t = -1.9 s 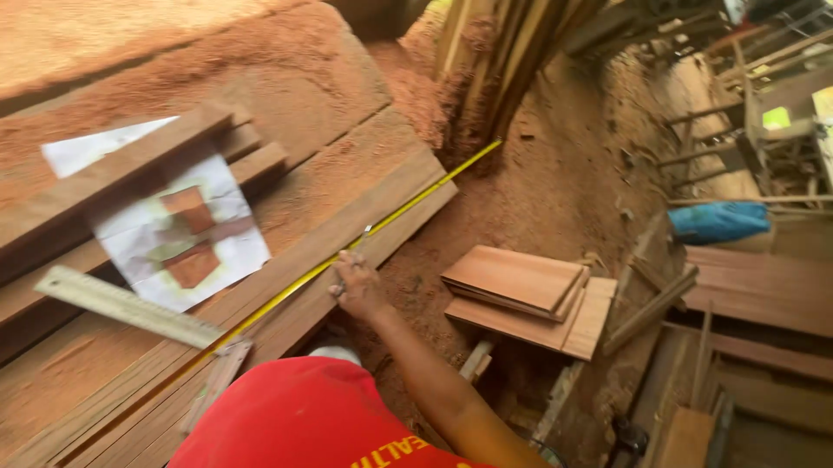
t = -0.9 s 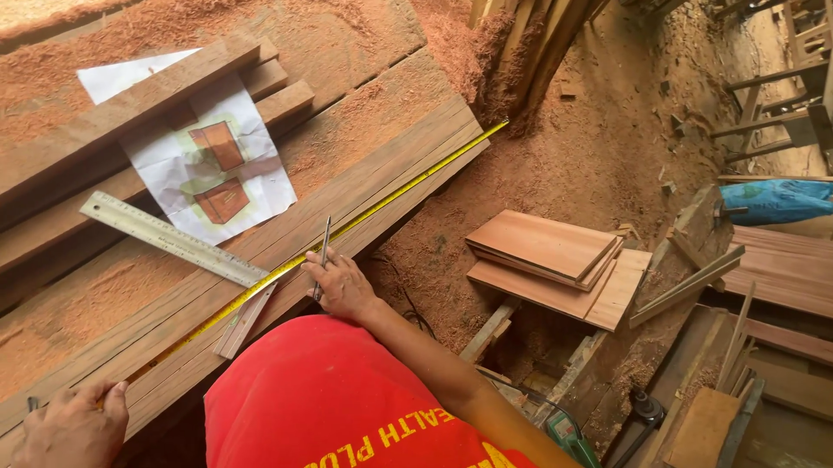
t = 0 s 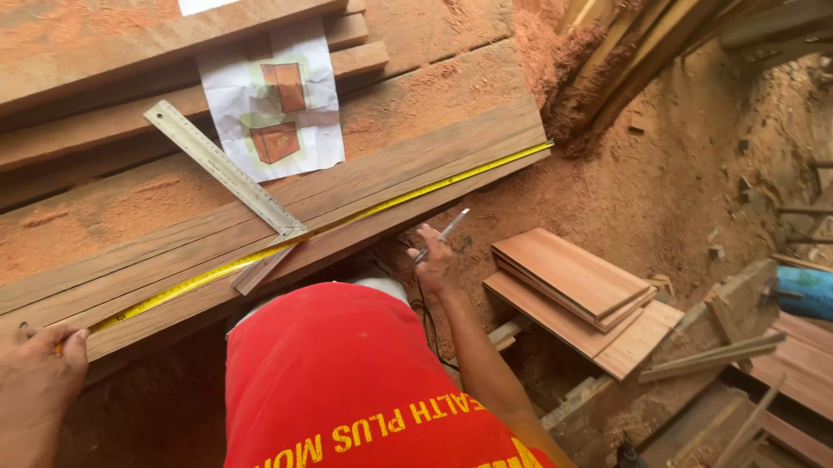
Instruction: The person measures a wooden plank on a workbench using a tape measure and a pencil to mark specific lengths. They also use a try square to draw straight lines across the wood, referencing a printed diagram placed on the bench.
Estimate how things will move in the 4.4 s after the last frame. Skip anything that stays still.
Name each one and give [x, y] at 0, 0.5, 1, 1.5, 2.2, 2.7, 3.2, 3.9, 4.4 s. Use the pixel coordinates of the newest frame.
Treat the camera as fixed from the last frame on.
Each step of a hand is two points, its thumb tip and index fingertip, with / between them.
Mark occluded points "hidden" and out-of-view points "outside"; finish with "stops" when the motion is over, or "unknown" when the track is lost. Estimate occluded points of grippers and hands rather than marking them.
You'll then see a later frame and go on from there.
yellow tape measure: [325, 227] [341, 226] [321, 233] [348, 225] [351, 229] [357, 221] [351, 225] stops
silver pen: [442, 235] [441, 225] [346, 180] [287, 177] [346, 221] [381, 248] [318, 275] [283, 287] [283, 289]
metal try square: [245, 190] [245, 190] [245, 190] [233, 184] [183, 192] stops
left hand: [77, 332]/[72, 333] [63, 356]/[51, 358] [75, 361]/[61, 361] [74, 379]/[63, 383] [109, 340]/[97, 339] [107, 326]/[100, 324] [113, 324]/[102, 322] stops
right hand: [410, 248]/[419, 227] [432, 239]/[421, 229] [329, 210]/[323, 193] [273, 217]/[271, 194] [353, 183]/[343, 172] [372, 239]/[370, 240] [300, 274]/[293, 262] [267, 293]/[266, 285] [269, 296]/[271, 288]

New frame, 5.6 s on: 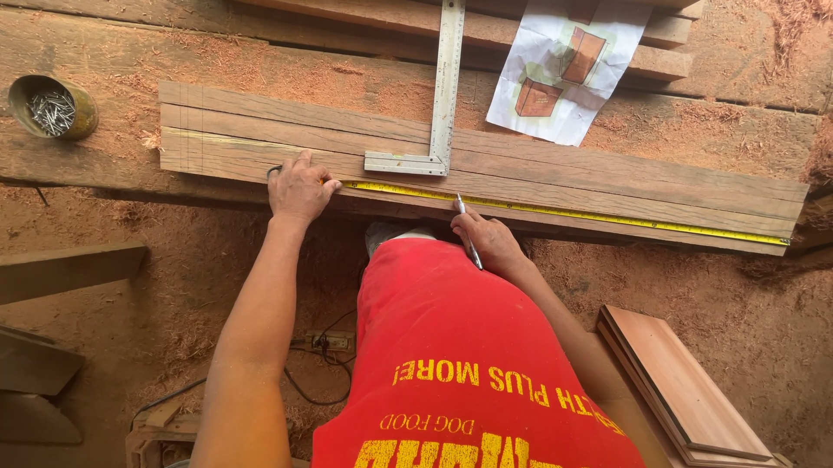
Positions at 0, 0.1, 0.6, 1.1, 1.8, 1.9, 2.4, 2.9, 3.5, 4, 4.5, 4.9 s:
silver pen: [469, 231] [469, 231] [470, 231] [509, 233] stops
right hand: [456, 231]/[459, 226] [456, 231]/[460, 225] [458, 231]/[461, 224] [495, 227]/[496, 222] [502, 227]/[502, 223] stops

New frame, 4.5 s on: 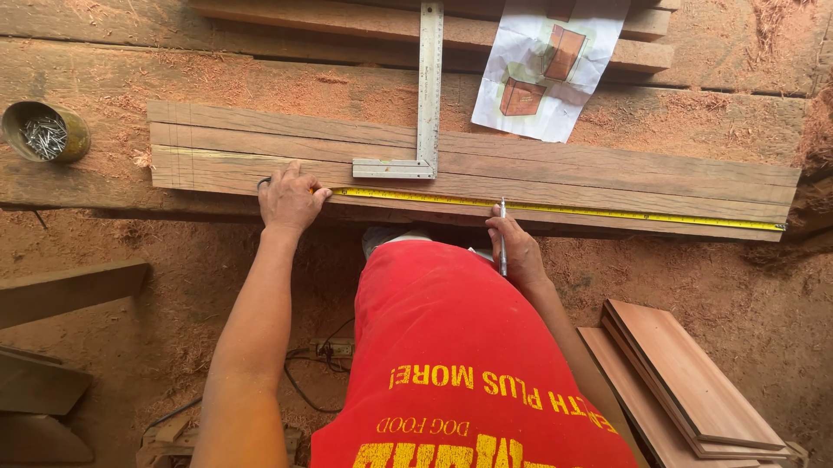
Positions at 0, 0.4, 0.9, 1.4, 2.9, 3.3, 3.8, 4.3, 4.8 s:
silver pen: [502, 237] [502, 235] [501, 234] [505, 245] [583, 280] [553, 267] [523, 251] [520, 232] [521, 237]
left hand: [329, 193]/[318, 192] [329, 192]/[318, 191] [329, 193]/[318, 191] [331, 205]/[321, 199] [323, 200]/[310, 194] [325, 203]/[312, 197] [337, 206]/[326, 198] [343, 193]/[333, 186] [343, 193]/[334, 186]
right hand: [490, 229]/[489, 222] [490, 229]/[489, 222] [490, 229]/[490, 220] [497, 241]/[498, 231] [573, 278]/[571, 268] [540, 264]/[542, 248] [516, 245]/[521, 229] [512, 230]/[522, 221] [511, 237]/[522, 217]

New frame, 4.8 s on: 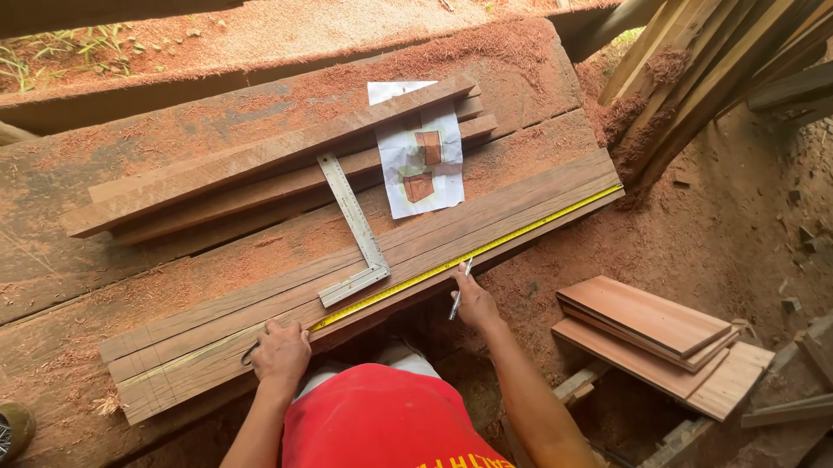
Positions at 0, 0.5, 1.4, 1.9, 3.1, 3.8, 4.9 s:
yellow tape measure: [462, 259] [467, 257] [467, 261] [433, 276] [413, 291] [416, 290] [410, 295]
silver pen: [461, 289] [464, 291] [473, 280] [473, 282] [457, 331] [444, 336] [477, 309]
left hand: [308, 333]/[296, 331] [306, 334]/[294, 331] [307, 335]/[296, 334] [216, 380]/[204, 381] [191, 402]/[179, 400] [195, 405]/[183, 402] [196, 406]/[185, 409]
right hand: [454, 293]/[452, 274] [456, 294]/[454, 273] [470, 288]/[463, 268] [469, 289]/[463, 270] [443, 331]/[441, 313] [431, 330]/[425, 317] [466, 302]/[472, 293]

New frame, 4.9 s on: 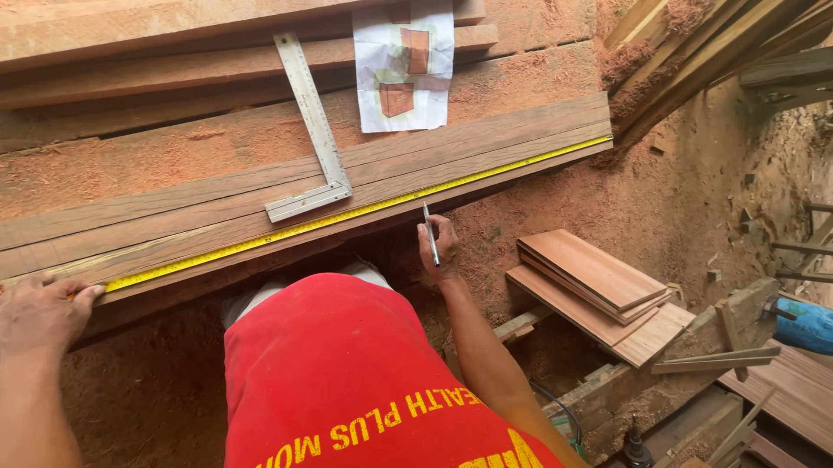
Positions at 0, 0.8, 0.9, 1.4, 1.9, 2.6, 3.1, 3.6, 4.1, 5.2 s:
silver pen: [431, 235] [467, 219] [464, 219] [433, 216] [426, 222] stops
right hand: [420, 225]/[429, 218] [458, 212]/[463, 202] [456, 211]/[461, 201] [421, 213]/[427, 205] [408, 221]/[413, 209] [407, 223]/[420, 203] [406, 224]/[420, 201] [405, 226]/[412, 212] [404, 229]/[421, 199] [400, 227]/[417, 197]

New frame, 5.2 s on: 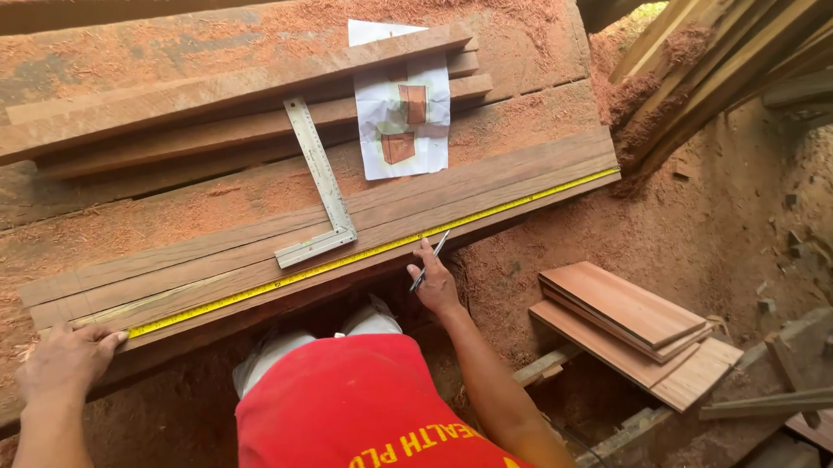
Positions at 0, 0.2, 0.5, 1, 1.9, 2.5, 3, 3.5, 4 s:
yellow tape measure: [375, 251] [374, 249] [377, 252] [397, 238] [389, 239] [385, 239] [373, 244] [338, 257] [289, 271]
silver pen: [429, 260] [414, 261] [366, 279] [370, 268] [365, 268] [364, 267] [363, 268] [366, 266] [370, 262]
left hand: [122, 336]/[110, 331] [131, 335]/[121, 330] [145, 333]/[134, 328] [145, 325]/[135, 324] [144, 314]/[132, 312] [147, 314]/[132, 315] [145, 314]/[133, 314] [26, 358]/[13, 361] outside
right hand: [409, 267]/[424, 238] [393, 263]/[404, 245] [349, 289]/[354, 271] [352, 284]/[355, 265] [346, 279]/[349, 262] [344, 279]/[347, 262] [345, 281]/[348, 264] [348, 282]/[351, 262] [352, 284]/[355, 258]

